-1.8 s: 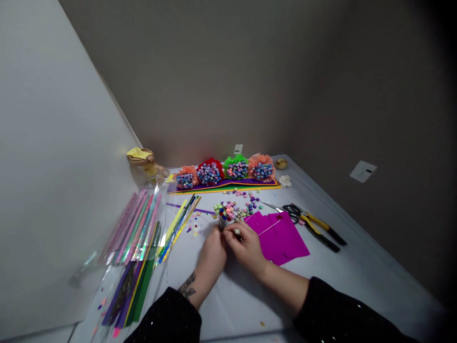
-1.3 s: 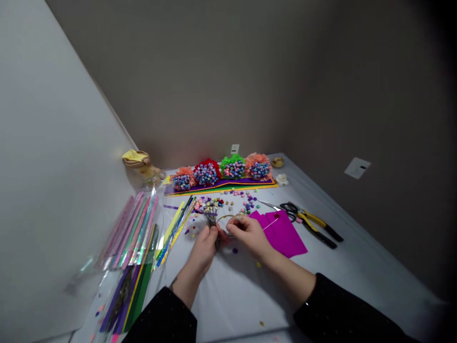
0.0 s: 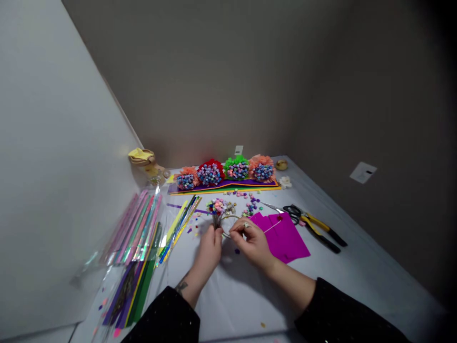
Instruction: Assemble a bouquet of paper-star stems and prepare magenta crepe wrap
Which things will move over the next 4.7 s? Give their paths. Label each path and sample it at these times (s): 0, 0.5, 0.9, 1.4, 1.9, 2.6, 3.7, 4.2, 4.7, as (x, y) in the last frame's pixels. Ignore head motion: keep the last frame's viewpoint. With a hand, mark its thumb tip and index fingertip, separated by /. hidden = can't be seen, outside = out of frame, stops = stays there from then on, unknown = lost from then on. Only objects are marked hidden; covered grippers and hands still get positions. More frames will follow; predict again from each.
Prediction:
bouquet of paper-star stems: (216, 211) (227, 216) (228, 216) (225, 214) (225, 213) (226, 215) stops
left hand: (220, 229)/(221, 236) (224, 235)/(226, 234) (226, 235)/(227, 236) (227, 237)/(228, 236) (224, 236)/(227, 236) (227, 236)/(230, 241) (228, 238)/(232, 237) stops
right hand: (232, 231)/(232, 237) (230, 229)/(231, 235) (229, 228)/(228, 233) (227, 229)/(227, 234) (233, 227)/(232, 225) (235, 220)/(234, 219) (237, 222)/(235, 214) (235, 222)/(234, 219) (233, 222)/(229, 216)

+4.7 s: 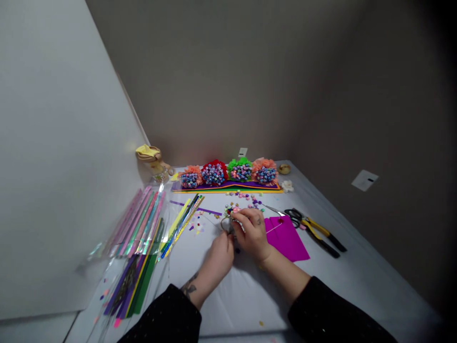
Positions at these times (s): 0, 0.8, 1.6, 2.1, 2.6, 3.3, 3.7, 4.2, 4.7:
bouquet of paper-star stems: (230, 216) (230, 216) (233, 214) (237, 216) (234, 219) (238, 232) (232, 215) (235, 217) (235, 219)
left hand: (230, 236)/(234, 236) (229, 236)/(231, 234) (221, 234)/(223, 230) (225, 233)/(229, 226) (233, 233)/(234, 240) (229, 242)/(236, 246) (221, 231)/(223, 230) (219, 238)/(224, 233) (222, 236)/(224, 236)
right hand: (236, 221)/(232, 215) (239, 217)/(234, 216) (224, 230)/(227, 232) (229, 229)/(231, 230) (231, 233)/(233, 232) (234, 236)/(238, 230) (230, 228)/(231, 235) (234, 226)/(229, 223) (242, 220)/(237, 214)

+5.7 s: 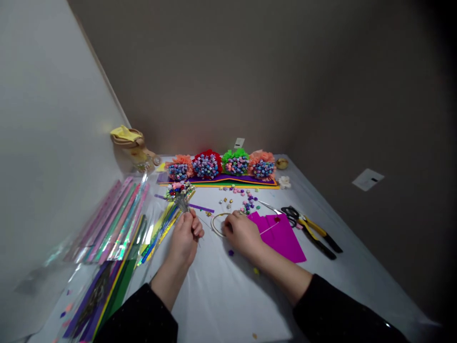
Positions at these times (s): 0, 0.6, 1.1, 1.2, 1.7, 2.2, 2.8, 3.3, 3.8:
bouquet of paper-star stems: (181, 195) (218, 210) (223, 215) (223, 216) (229, 216) (233, 217) (184, 197) (203, 201) (214, 207)
left hand: (193, 209)/(195, 215) (222, 233)/(224, 241) (228, 237)/(232, 240) (230, 239)/(233, 239) (233, 242)/(233, 245) (236, 241)/(234, 248) (197, 214)/(197, 223) (210, 220)/(209, 229) (218, 228)/(219, 237)
right hand: (227, 225)/(226, 227) (228, 240)/(229, 244) (225, 234)/(231, 235) (226, 234)/(231, 236) (229, 238)/(227, 241) (228, 237)/(230, 240) (238, 218)/(235, 220) (237, 216)/(238, 220) (221, 235)/(222, 241)

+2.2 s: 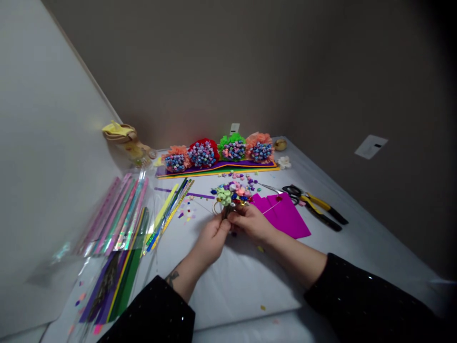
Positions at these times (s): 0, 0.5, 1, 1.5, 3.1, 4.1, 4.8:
bouquet of paper-star stems: (231, 198) (180, 183) (200, 187) (212, 192) (186, 181) (208, 191) (213, 190)
left hand: (235, 221)/(235, 229) (195, 199)/(196, 208) (209, 205)/(209, 214) (218, 212)/(220, 221) (200, 199)/(200, 209) (214, 209)/(215, 217) (216, 212)/(221, 217)
right hand: (227, 217)/(230, 221) (238, 201)/(235, 204) (236, 199)/(237, 203) (221, 218)/(223, 223) (234, 199)/(233, 199) (221, 215)/(223, 211) (217, 215)/(224, 217)

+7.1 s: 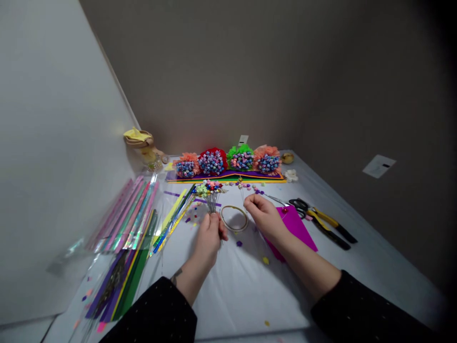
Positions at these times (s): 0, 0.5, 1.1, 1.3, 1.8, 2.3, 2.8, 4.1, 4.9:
bouquet of paper-star stems: (210, 193) (223, 198) (219, 197) (222, 197) (226, 199) (227, 197) (225, 199) (227, 200) (237, 204)
shiny paper-star wire stem: (242, 192) (233, 205) hidden hidden hidden hidden hidden hidden hidden
left hand: (218, 210)/(220, 220) (229, 218)/(231, 230) (228, 216)/(230, 226) (227, 218)/(229, 222) (227, 219)/(231, 230) (230, 219)/(231, 229) (229, 220)/(232, 230) (228, 223)/(229, 230) (238, 231)/(238, 230)
right hand: (244, 203)/(246, 209) (231, 214)/(235, 220) (235, 222)/(238, 231) (231, 226)/(232, 233) (232, 220)/(232, 227) (233, 218)/(236, 221) (234, 222)/(236, 225) (249, 212)/(253, 219) (250, 208)/(252, 214)

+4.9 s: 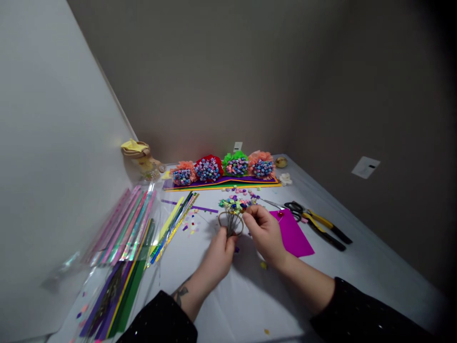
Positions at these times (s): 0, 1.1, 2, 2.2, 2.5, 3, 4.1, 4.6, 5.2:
right hand: (245, 214)/(247, 220) (243, 220)/(243, 215) (242, 219)/(236, 215) (243, 219)/(238, 215) (244, 218)/(240, 218) (250, 216)/(247, 208) (241, 220)/(239, 219) (243, 218)/(242, 212) (249, 216)/(244, 211)

